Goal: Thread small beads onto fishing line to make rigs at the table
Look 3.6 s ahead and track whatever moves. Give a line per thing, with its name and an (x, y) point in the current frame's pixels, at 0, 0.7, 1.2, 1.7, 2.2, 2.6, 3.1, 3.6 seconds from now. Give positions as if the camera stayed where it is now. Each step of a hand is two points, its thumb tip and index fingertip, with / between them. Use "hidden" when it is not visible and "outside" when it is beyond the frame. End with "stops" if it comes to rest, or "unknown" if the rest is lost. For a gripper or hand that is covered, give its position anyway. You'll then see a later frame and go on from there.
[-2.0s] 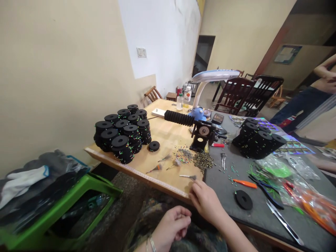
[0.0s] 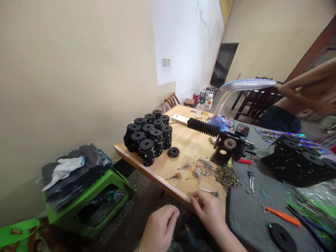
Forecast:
left hand: (177, 212)/(181, 219) (185, 222)/(192, 216) (180, 219)/(187, 212) (176, 219)/(183, 212) (173, 219)/(181, 209) (168, 216)/(172, 212) (167, 215)/(177, 204) (169, 216)/(181, 195)
right hand: (193, 196)/(192, 201) (189, 195)/(189, 201) (187, 194)/(187, 201) (184, 192)/(184, 198) (183, 193)/(183, 199) (186, 195)/(184, 201) (198, 205)/(195, 210) (209, 211)/(204, 214)

